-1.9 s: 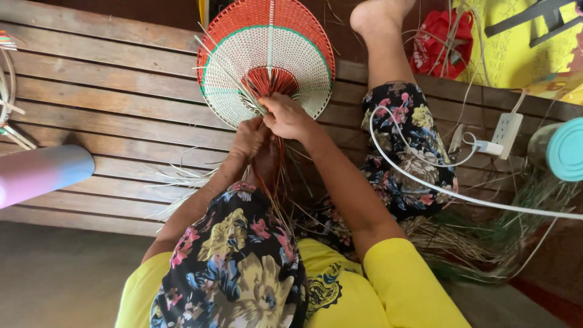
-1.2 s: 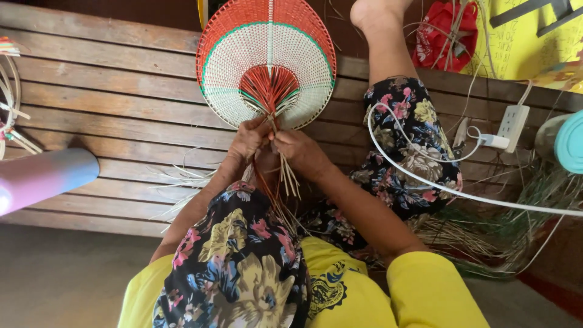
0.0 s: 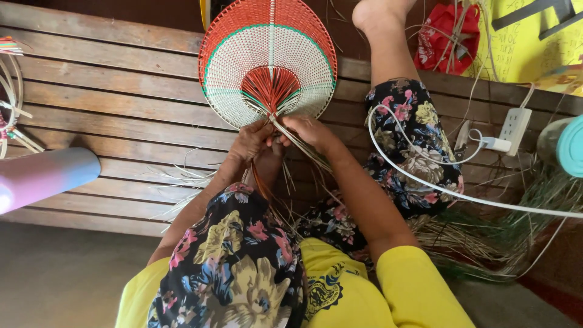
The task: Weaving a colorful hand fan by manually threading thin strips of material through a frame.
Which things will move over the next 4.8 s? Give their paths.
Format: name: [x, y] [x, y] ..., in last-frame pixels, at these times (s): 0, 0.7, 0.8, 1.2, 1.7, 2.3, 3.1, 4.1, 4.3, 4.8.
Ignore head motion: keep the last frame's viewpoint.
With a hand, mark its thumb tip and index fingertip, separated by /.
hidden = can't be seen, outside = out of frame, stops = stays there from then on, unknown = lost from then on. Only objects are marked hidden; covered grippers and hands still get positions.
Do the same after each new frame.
left hand: [272, 139]/[275, 131] [271, 125]/[271, 128] [272, 126]/[272, 129] [270, 126]/[274, 128] [270, 125]/[272, 123] [264, 134]/[259, 134] [249, 120]/[248, 115] [266, 127]/[269, 122] [258, 137]/[263, 132] [279, 141]/[278, 146]
right hand: [284, 116]/[279, 123] [282, 124]/[283, 124] [281, 121]/[281, 122] [271, 137]/[274, 131] [268, 126]/[274, 128] [271, 127]/[273, 126] [268, 129]/[270, 126] [269, 132]/[267, 127] [266, 130]/[265, 122] [267, 132]/[265, 122]

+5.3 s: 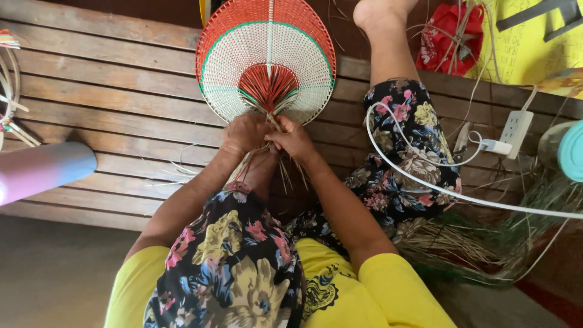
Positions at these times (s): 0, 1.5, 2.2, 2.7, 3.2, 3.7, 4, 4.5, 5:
right hand: [264, 135]/[266, 124] [277, 146]/[280, 150] [281, 146]/[273, 141] [279, 132]/[277, 129] [273, 135]/[275, 130] [274, 133]/[276, 129] [274, 135]/[277, 129] [270, 136]/[274, 131] [261, 124]/[269, 136]

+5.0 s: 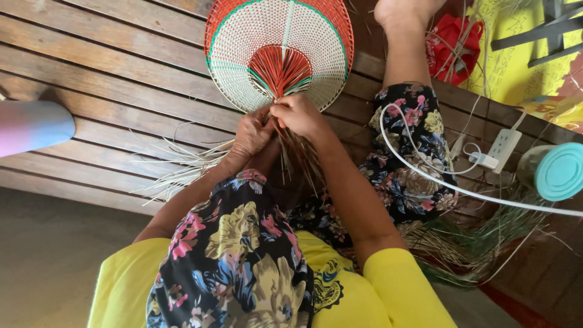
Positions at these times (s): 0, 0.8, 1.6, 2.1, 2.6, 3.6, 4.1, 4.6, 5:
left hand: [279, 116]/[278, 113] [282, 99]/[278, 109] [289, 106]/[284, 110] [283, 107]/[277, 107] [282, 114]/[281, 118] [273, 116]/[274, 119] [275, 107]/[277, 127] [280, 111]/[279, 116] [285, 105]/[285, 114]
right hand: [272, 111]/[278, 125] [283, 119]/[283, 115] [287, 117]/[286, 118] [297, 119]/[296, 122] [261, 158]/[265, 162] [263, 117]/[256, 112] [308, 194]/[301, 189] [292, 92]/[293, 92] [269, 135]/[287, 110]

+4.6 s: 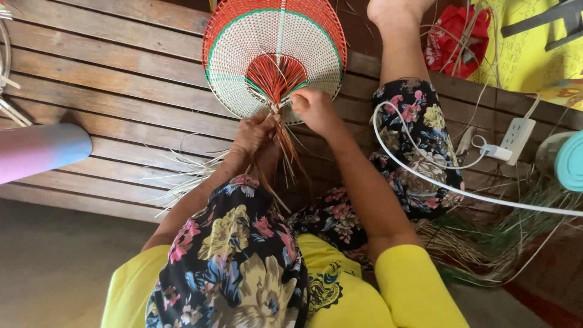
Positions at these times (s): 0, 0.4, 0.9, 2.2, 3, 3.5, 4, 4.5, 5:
left hand: [279, 117]/[279, 122] [283, 110]/[284, 119] [280, 116]/[281, 121] [284, 122]/[282, 125] [281, 118]/[282, 123] [280, 122]/[279, 116] [273, 143]/[278, 125] [277, 139]/[274, 128] [274, 143]/[268, 138]
right hand: [289, 98]/[290, 98] [268, 141]/[285, 116] [318, 201]/[313, 189] [291, 122]/[294, 120] [278, 120]/[280, 129] [284, 126]/[285, 127] [273, 132]/[277, 132] [268, 136]/[273, 117] [269, 119]/[271, 122]

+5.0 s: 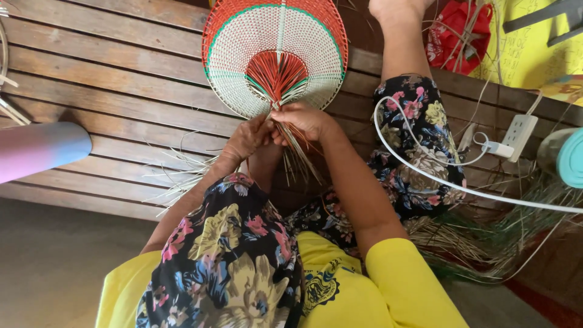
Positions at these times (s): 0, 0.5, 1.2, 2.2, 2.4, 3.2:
left hand: [274, 139]/[268, 134] [272, 123]/[271, 126] [239, 118]/[236, 111] [270, 130]/[270, 125] [267, 127]/[271, 129] [270, 157]/[274, 161]
right hand: [268, 114]/[271, 117] [272, 121]/[276, 121] stops

